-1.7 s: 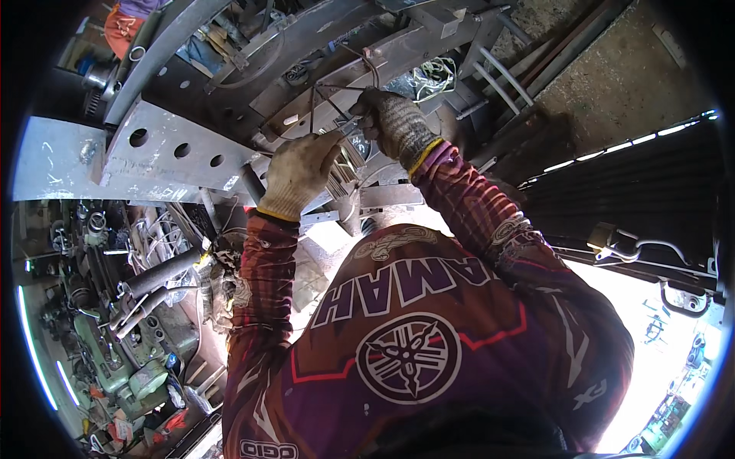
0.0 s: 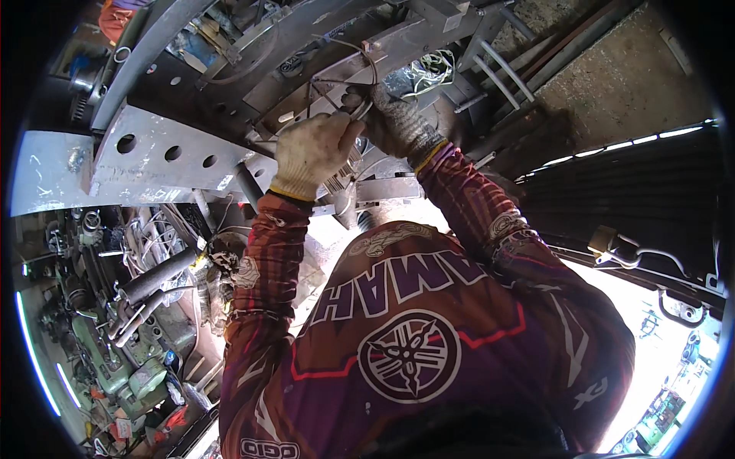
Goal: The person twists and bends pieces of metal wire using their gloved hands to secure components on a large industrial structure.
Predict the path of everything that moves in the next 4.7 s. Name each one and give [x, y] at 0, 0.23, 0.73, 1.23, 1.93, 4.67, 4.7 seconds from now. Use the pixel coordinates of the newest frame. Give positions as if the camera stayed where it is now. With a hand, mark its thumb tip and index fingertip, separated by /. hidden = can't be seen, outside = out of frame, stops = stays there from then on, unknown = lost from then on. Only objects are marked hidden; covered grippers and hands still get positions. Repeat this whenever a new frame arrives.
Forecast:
curved steel wire piece: [372, 65] [369, 66] [372, 62] [370, 66] [377, 63] [166, 312] [168, 315]
left hand: [360, 126]/[343, 127] [344, 126]/[318, 131] [364, 118]/[348, 122] [352, 128]/[351, 108] [345, 121]/[339, 109] [207, 343]/[209, 329] [207, 340]/[209, 326]
right hand: [379, 86]/[354, 90] [369, 88]/[346, 90] [380, 86]/[353, 89] [364, 93]/[349, 95] [370, 76]/[364, 91] [229, 285]/[216, 275] [244, 273]/[230, 264]

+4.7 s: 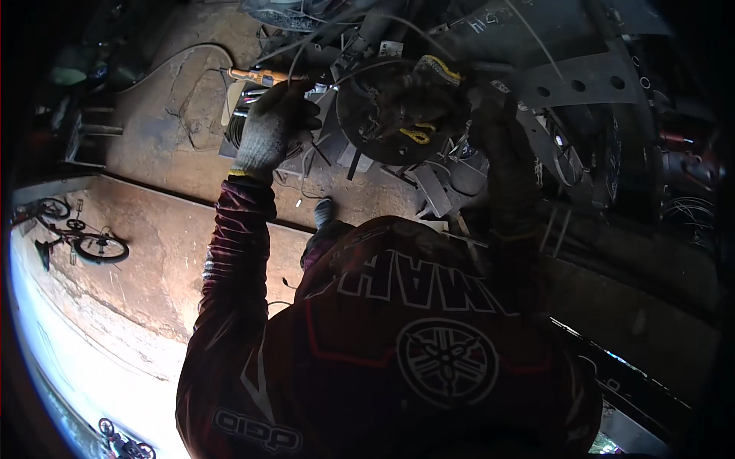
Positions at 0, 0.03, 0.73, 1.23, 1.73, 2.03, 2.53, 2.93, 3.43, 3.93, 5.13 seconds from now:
curved steel wire piece: [350, 18] [345, 21] outside [388, 65] [380, 64] [375, 64] [353, 70] stops
left hand: [289, 95]/[303, 90] [299, 94]/[311, 88] [323, 55]/[335, 55] [338, 88]/[344, 75] [343, 95]/[343, 68] [352, 98]/[346, 70] [304, 97]/[296, 78] [282, 113]/[281, 103] [283, 102]/[286, 96] [294, 91]/[291, 83] [312, 24]/[303, 25]
right hand: [479, 134]/[475, 112] [477, 142]/[474, 122] [436, 185]/[439, 184] [423, 202]/[423, 193] [420, 200]/[418, 190] [423, 197]/[421, 189] [433, 210]/[428, 199] [439, 229]/[438, 223] [430, 226]/[430, 224] [432, 239]/[432, 237] [432, 243]/[432, 245]

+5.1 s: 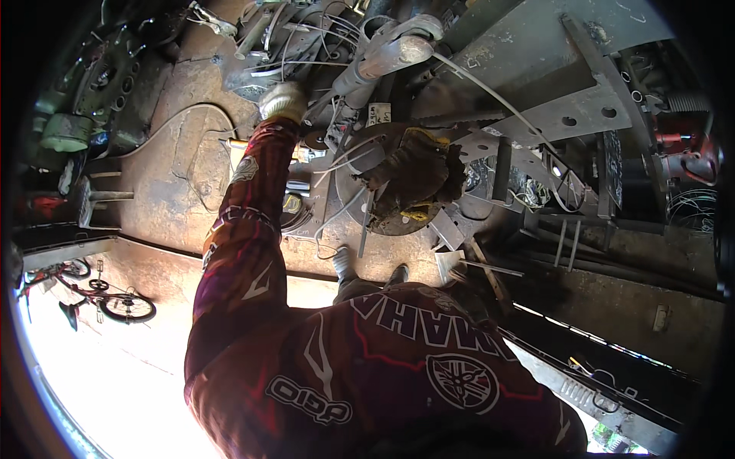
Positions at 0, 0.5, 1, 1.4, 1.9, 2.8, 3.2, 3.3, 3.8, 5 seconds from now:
thin steel rod: [315, 63] [315, 63] [315, 63] [315, 63] [315, 63] [315, 63] [315, 63] [315, 63] [278, 69] [179, 156]
left hand: [304, 89]/[295, 88] [313, 73]/[306, 76] [313, 76]/[312, 75] [318, 77]/[315, 75] [315, 83]/[310, 81] [293, 104]/[306, 91] [295, 96]/[292, 100] [297, 98]/[297, 99] [285, 81]/[286, 78] [167, 216]/[168, 215]
right hand: [449, 287]/[449, 288] [450, 287]/[450, 290] [447, 282]/[447, 286] [446, 275]/[446, 280] [451, 299]/[451, 305] [448, 284]/[448, 287] [450, 282]/[451, 284] [450, 282]/[451, 284] [449, 286]/[450, 288] [438, 276]/[441, 278]

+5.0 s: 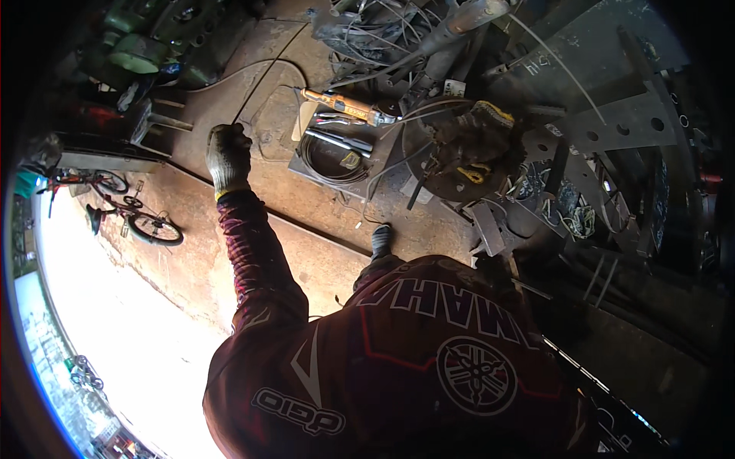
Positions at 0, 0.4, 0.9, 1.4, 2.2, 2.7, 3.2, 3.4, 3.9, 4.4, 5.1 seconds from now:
thin steel rod: [268, 71] [349, 169] [542, 250] [502, 205] hidden hidden hidden hidden hidden [508, 193] [490, 183]
left hand: [234, 125]/[235, 125] [269, 171]/[261, 170] [506, 250]/[502, 251] [470, 260]/[469, 241] [352, 293]/[345, 287] [347, 295]/[341, 289] [350, 289]/[346, 284] [349, 290]/[344, 284] [351, 293]/[347, 289] [352, 295]/[348, 291] [344, 297]/[340, 292]
right hand: [473, 269]/[476, 273] [459, 246]/[455, 235] [523, 251]/[506, 248] [482, 217]/[481, 224] [485, 173]/[485, 179] [489, 185]/[489, 189] [487, 184]/[488, 189] [487, 182]/[489, 186] [493, 186]/[494, 190] [516, 198]/[508, 198] [477, 188]/[478, 187]

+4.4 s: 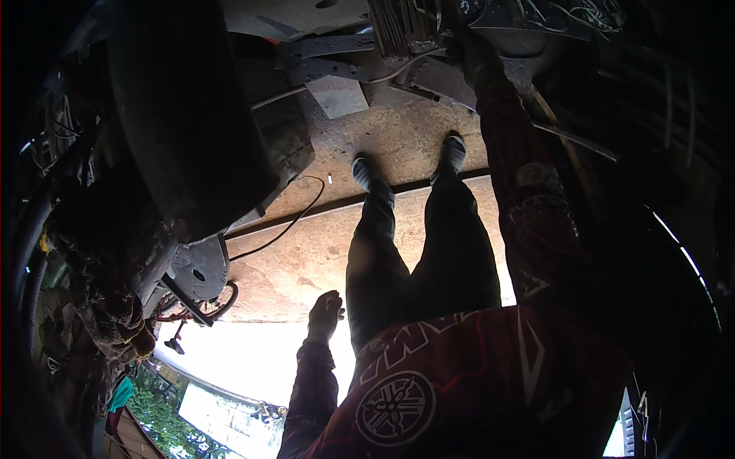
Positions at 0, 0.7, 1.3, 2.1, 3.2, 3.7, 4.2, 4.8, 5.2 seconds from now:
thin steel rod: [439, 23] [410, 26] [415, 66] [528, 278] [681, 184] [695, 169] [714, 184] hidden hidden
left hand: [339, 300]/[337, 292] [334, 305]/[332, 297] [332, 296]/[330, 288] [540, 192]/[531, 201] unknown
right hand: [457, 23]/[447, 30] [394, 49]/[402, 43] [413, 95]/[415, 106] [522, 319]/[517, 310] [646, 255]/[655, 219] [671, 227]/[681, 191] [686, 250]/[691, 207] unknown

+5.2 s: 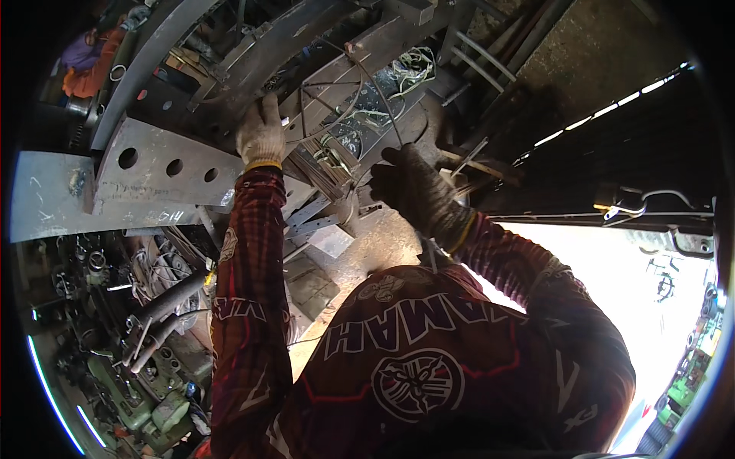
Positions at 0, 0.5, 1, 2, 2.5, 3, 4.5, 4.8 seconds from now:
thin steel rod: [394, 124] [347, 130] [373, 134] [350, 118] [352, 122] [353, 120] [367, 111] [361, 106]
left hand: [270, 93]/[260, 101] [272, 95]/[261, 101] [275, 94]/[261, 98] [278, 109]/[267, 100] [334, 201]/[325, 184] [326, 177]/[312, 188] [310, 187]/[297, 202] [297, 185]/[285, 199]
right hand: [411, 144]/[382, 153] [319, 154]/[303, 157] [353, 158]/[344, 159] [341, 115]/[314, 124] [331, 122]/[311, 135] [350, 93]/[332, 105] [369, 104]/[357, 88] [367, 101]/[357, 91]

